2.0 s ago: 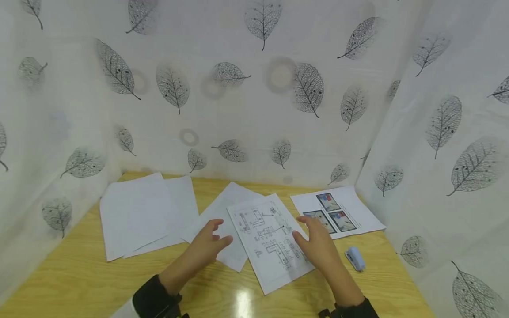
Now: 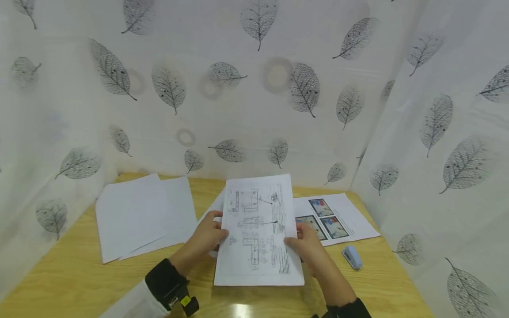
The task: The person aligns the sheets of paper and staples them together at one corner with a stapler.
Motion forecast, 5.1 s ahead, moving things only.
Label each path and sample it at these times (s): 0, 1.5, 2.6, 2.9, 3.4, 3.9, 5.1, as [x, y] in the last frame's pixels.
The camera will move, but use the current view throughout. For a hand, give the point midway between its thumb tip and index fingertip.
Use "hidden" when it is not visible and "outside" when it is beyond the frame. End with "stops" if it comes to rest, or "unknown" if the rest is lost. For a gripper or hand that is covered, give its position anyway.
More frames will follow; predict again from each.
paper sheet with technical drawing: [258, 228] [238, 277] stops
paper sheet with three color photos: [331, 219] [331, 219] [331, 219] [331, 219] [331, 219] [329, 217] [320, 209]
left hand: [225, 222] [208, 269] [269, 215] [285, 209] [288, 222] [288, 228] [290, 202]
right hand: [287, 233] [274, 288] [306, 237] [326, 224] [333, 238] [340, 236] [350, 222]

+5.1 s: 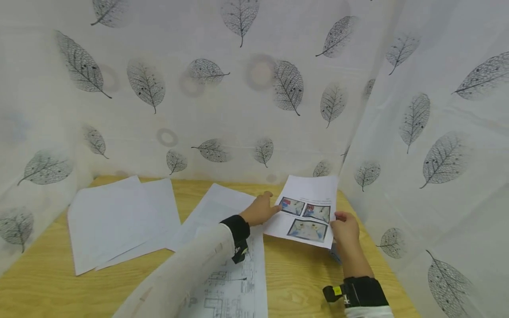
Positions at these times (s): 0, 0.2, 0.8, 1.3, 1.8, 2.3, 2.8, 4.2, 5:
paper sheet with three color photos: [305, 209] [304, 204] [300, 192] [288, 185] [244, 219] [219, 258] [214, 279] [217, 281] [219, 282]
left hand: [276, 201] [274, 197] [272, 179] [259, 174] [218, 210] [191, 256] [184, 276] [186, 257] [197, 203]
right hand: [335, 219] [334, 215] [331, 199] [319, 197] [280, 219] [256, 255] [250, 275] [258, 258] [255, 213]

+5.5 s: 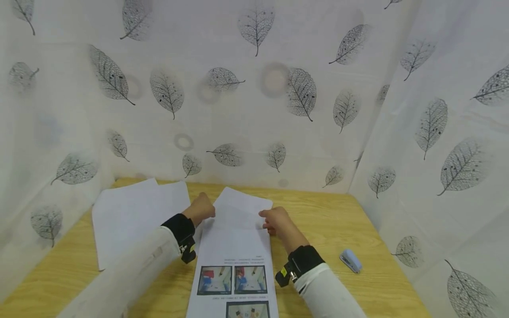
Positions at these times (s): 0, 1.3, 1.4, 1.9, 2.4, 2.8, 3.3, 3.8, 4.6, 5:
white sheet with faint gray rectangles: [233, 216] [241, 194] [242, 190] [255, 173] [252, 211] [244, 243] [240, 266] [237, 274] stops
left hand: [207, 207] [215, 180] [217, 175] [218, 167] [217, 197] [212, 228] [208, 253] [206, 260] [202, 258] [203, 257]
right hand: [263, 215] [269, 196] [272, 190] [286, 178] [287, 203] [280, 233] [271, 256] [269, 264] [271, 260] [269, 254]

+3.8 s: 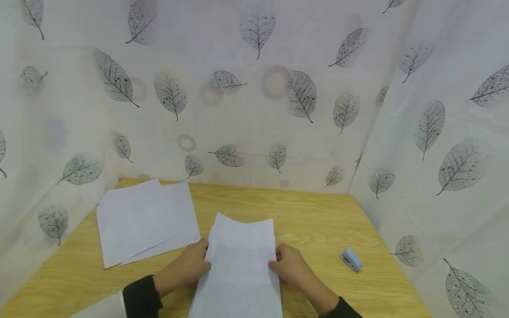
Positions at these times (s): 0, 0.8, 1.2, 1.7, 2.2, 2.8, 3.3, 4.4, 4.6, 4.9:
white sheet with faint gray rectangles: [240, 270] [238, 274] [237, 274] [227, 277] stops
blank white paper sheet: [136, 221] [136, 221] [136, 221] [136, 221] [135, 220] [148, 222] [151, 218] [170, 208] [179, 209] [194, 210]
left hand: [208, 259] [204, 257] [205, 255] [166, 220] [107, 229] [113, 231] [117, 222] [137, 214] [146, 212] [160, 209]
right hand: [270, 263] [273, 259] [270, 252] [234, 216] [186, 216] [181, 227] [180, 227] [206, 199] [215, 199] [226, 199]

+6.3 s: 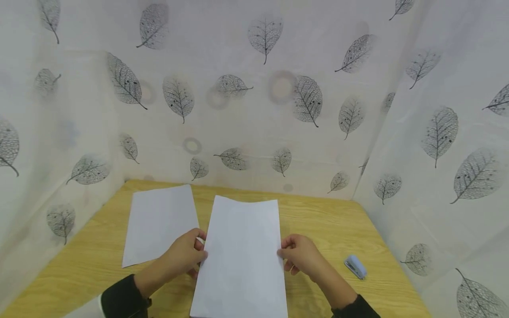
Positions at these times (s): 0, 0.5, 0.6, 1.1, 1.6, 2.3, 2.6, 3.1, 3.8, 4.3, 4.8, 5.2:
blank white paper sheet: [243, 255] [240, 267] [240, 268] [240, 273] [239, 274] [236, 274] [231, 273] [214, 278] stops
left hand: [207, 249] [207, 264] [207, 266] [205, 269] [205, 273] [204, 271] [205, 270] [195, 253] [135, 226] [129, 225] [130, 227] [127, 233]
right hand: [279, 252] [279, 269] [280, 272] [279, 279] [278, 279] [277, 276] [275, 275] [271, 251] [211, 211] [196, 217] [195, 219] [194, 220]

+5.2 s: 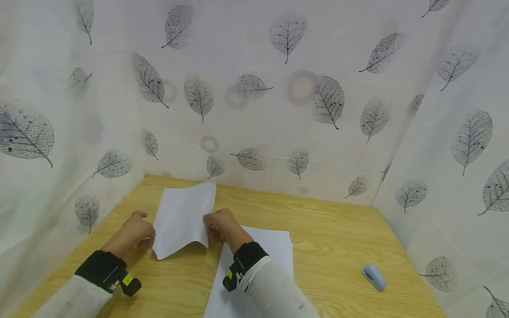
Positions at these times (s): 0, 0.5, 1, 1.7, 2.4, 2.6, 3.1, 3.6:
blank white paper sheet: [185, 217] [189, 222] [195, 216] [224, 215] [252, 234] [255, 244] [259, 265] [257, 277]
left hand: [146, 227] [158, 226] [164, 222] [191, 220] [216, 229] [219, 239] [223, 261] [223, 273]
right hand: [209, 218] [214, 220] [223, 220] [257, 220] [286, 243] [289, 252] [294, 278] [294, 291]

